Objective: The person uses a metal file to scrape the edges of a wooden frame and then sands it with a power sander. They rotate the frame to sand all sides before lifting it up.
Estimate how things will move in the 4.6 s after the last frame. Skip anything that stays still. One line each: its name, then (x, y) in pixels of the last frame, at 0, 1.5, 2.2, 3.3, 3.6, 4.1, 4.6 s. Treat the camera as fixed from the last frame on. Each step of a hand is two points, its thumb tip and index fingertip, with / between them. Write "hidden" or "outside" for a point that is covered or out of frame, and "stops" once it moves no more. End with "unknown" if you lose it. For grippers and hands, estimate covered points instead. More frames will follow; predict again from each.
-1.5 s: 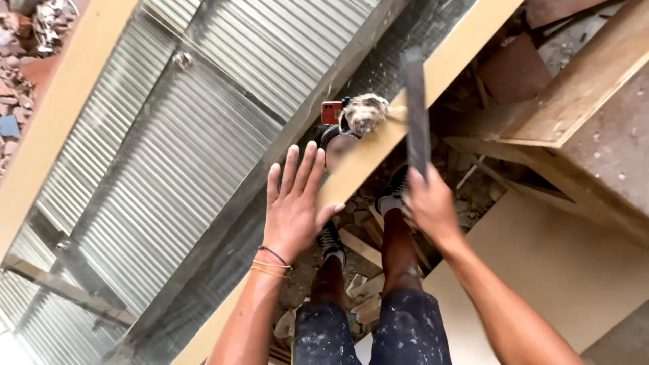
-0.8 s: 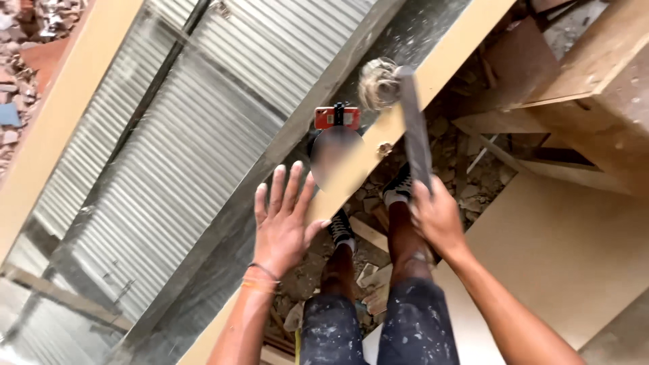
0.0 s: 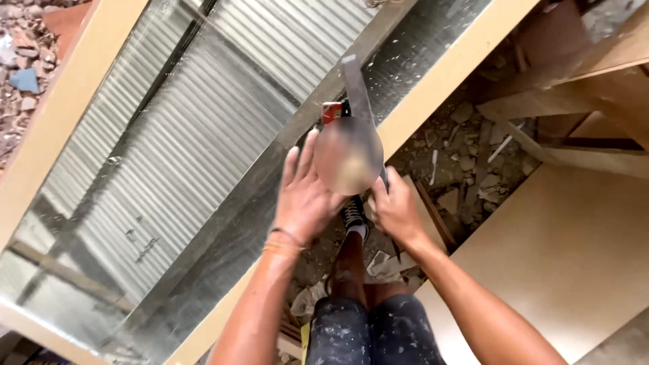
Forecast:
flat metal file: (363, 120) (282, 210) (301, 257) (257, 288) (228, 286) (233, 314) (231, 342)
left hand: (353, 190)/(340, 137) (291, 236)/(260, 194) (253, 286)/(222, 244) (207, 327)/(174, 290) (209, 326)/(173, 290) (185, 355)/(152, 320) (175, 360)/(146, 326)
right hand: (372, 178)/(371, 187) (290, 252)/(290, 257) (307, 304)/(309, 306) (262, 332)/(265, 334) (231, 328)/(234, 329) (232, 357)/(235, 356) outside

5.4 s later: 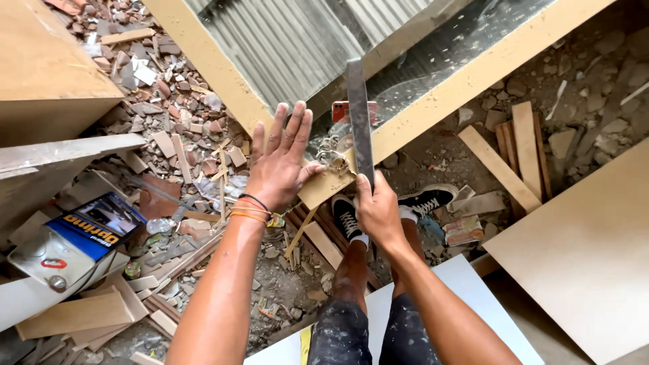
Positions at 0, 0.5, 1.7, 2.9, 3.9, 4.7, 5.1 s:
flat metal file: (361, 127) (346, 142) (334, 188) (628, 191) outside (442, 200) (123, 308)
left hand: (324, 168)/(309, 111) (329, 169)/(312, 113) (327, 158)/(308, 110) (453, 105)/(419, 56) (551, 80)/(552, 86) (263, 332)/(263, 316) outside/(116, 338)
right hand: (361, 176)/(359, 184) (342, 192)/(340, 203) (331, 233)/(331, 239) (559, 244)/(555, 251) (603, 250)/(591, 262) (455, 262)/(471, 230) outside

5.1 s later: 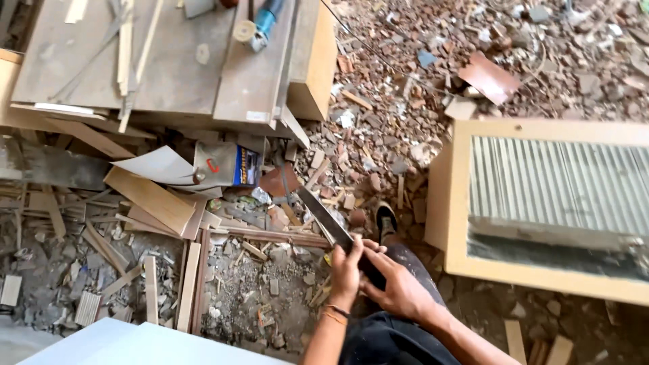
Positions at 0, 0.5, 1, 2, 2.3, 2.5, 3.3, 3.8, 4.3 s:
flat metal file: (333, 227) (229, 108) outside outside hidden hidden hidden hidden hidden
teal power sander: (263, 22) (263, 22) (263, 22) (413, 58) (448, 32) (477, 18) (531, 100) outside outside
left hand: (359, 239)/(367, 238) (238, 120)/(227, 120) (268, 67)/(243, 45) (397, 50)/(391, 49) (434, 31)/(424, 31) (474, 5)/(471, 12) outside outside outside
right hand: (365, 281)/(365, 245) (464, 195)/(470, 186) (441, 226)/(452, 227) (409, 164)/(419, 166) (438, 54)/(469, 26) (477, 45)/(488, 27) (524, 93)/(528, 114) outside outside

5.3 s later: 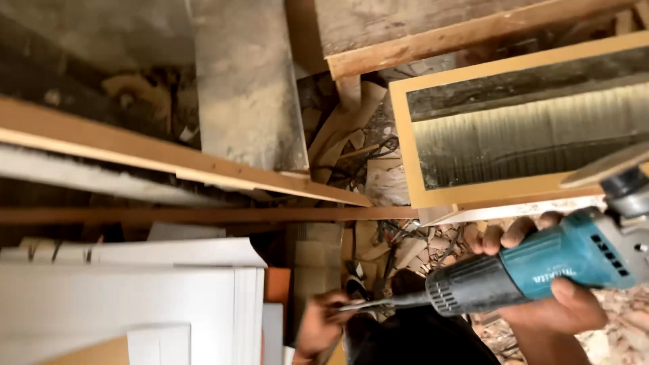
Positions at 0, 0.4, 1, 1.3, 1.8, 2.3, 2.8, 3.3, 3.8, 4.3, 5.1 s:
teal power sander: (558, 258) (536, 279) (487, 202) (474, 185) (407, 125) (387, 119) (392, 126) (372, 106) (364, 95) (369, 93) (372, 88)
left hand: (354, 307)/(354, 309) (375, 270)/(375, 260) (435, 225)/(449, 214) (420, 191)/(442, 188) (360, 105)/(388, 120) (342, 89)/(371, 118) (378, 101)/(388, 106) (425, 83)/(447, 69) (422, 82)/(434, 79) stops
right hand: (556, 286)/(537, 237) (520, 287)/(535, 254) (480, 205)/(511, 192) (486, 205)/(516, 198) (396, 132)/(421, 145) (375, 123)/(391, 143) (378, 112)/(396, 132) (356, 102)/(373, 103) (346, 97)/(361, 87) (352, 96)/(367, 86) (353, 88)/(370, 80)

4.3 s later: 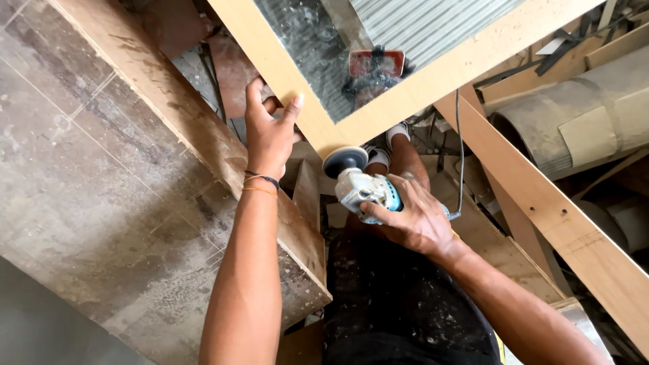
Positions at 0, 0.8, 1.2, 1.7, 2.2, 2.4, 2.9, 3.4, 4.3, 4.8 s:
teal power sander: (366, 192) (357, 193) (408, 169) (379, 180) (435, 154) (456, 146) (498, 125) (550, 100) outside (582, 89)
left hand: (301, 99)/(275, 77) (298, 93)/(274, 77) (297, 93)/(271, 73) (295, 94)/(268, 73) (291, 97)/(265, 76) (287, 98)/(262, 78) (282, 104)/(257, 85) (280, 108)/(255, 87) (278, 114)/(252, 90) (274, 116)/(251, 92)
right hand: (385, 219)/(362, 206) (372, 225)/(353, 207) (399, 201)/(409, 177) (383, 216)/(380, 193) (424, 187)/(441, 162) (439, 178)/(464, 152) (470, 159)/(518, 126) (513, 137)/(578, 101) (613, 87)/outside (547, 132)/(614, 86)

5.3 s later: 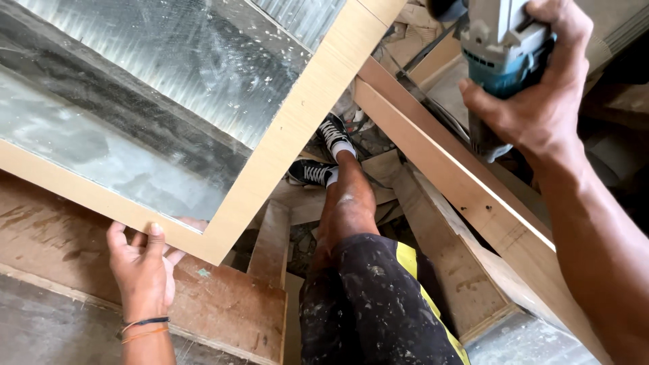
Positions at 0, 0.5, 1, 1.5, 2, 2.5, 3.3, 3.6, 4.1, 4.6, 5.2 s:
teal power sander: (503, 51) (399, 134) (315, 222) (268, 272) (274, 278) (281, 259) (275, 264) (297, 240) (328, 196) (374, 147) (435, 79)
left hand: (159, 227)/(132, 212) (166, 222)/(139, 209) (168, 214)/(139, 201) (168, 209)/(139, 194) (170, 206)/(140, 193) (167, 207)/(137, 192) (165, 211)/(136, 196) (163, 213)/(135, 198) (163, 218)/(138, 204) (164, 226)/(136, 213) (155, 231)/(130, 218)
right hand: (476, 83)/(537, 24) (396, 169)/(406, 138) (321, 246)/(311, 231) (290, 291)/(260, 293) (299, 298)/(266, 300) (298, 283)/(269, 277) (296, 287)/(269, 283) (312, 266)/(291, 254) (334, 228)/(327, 203) (370, 186)/(382, 149) (422, 131)/(457, 71)

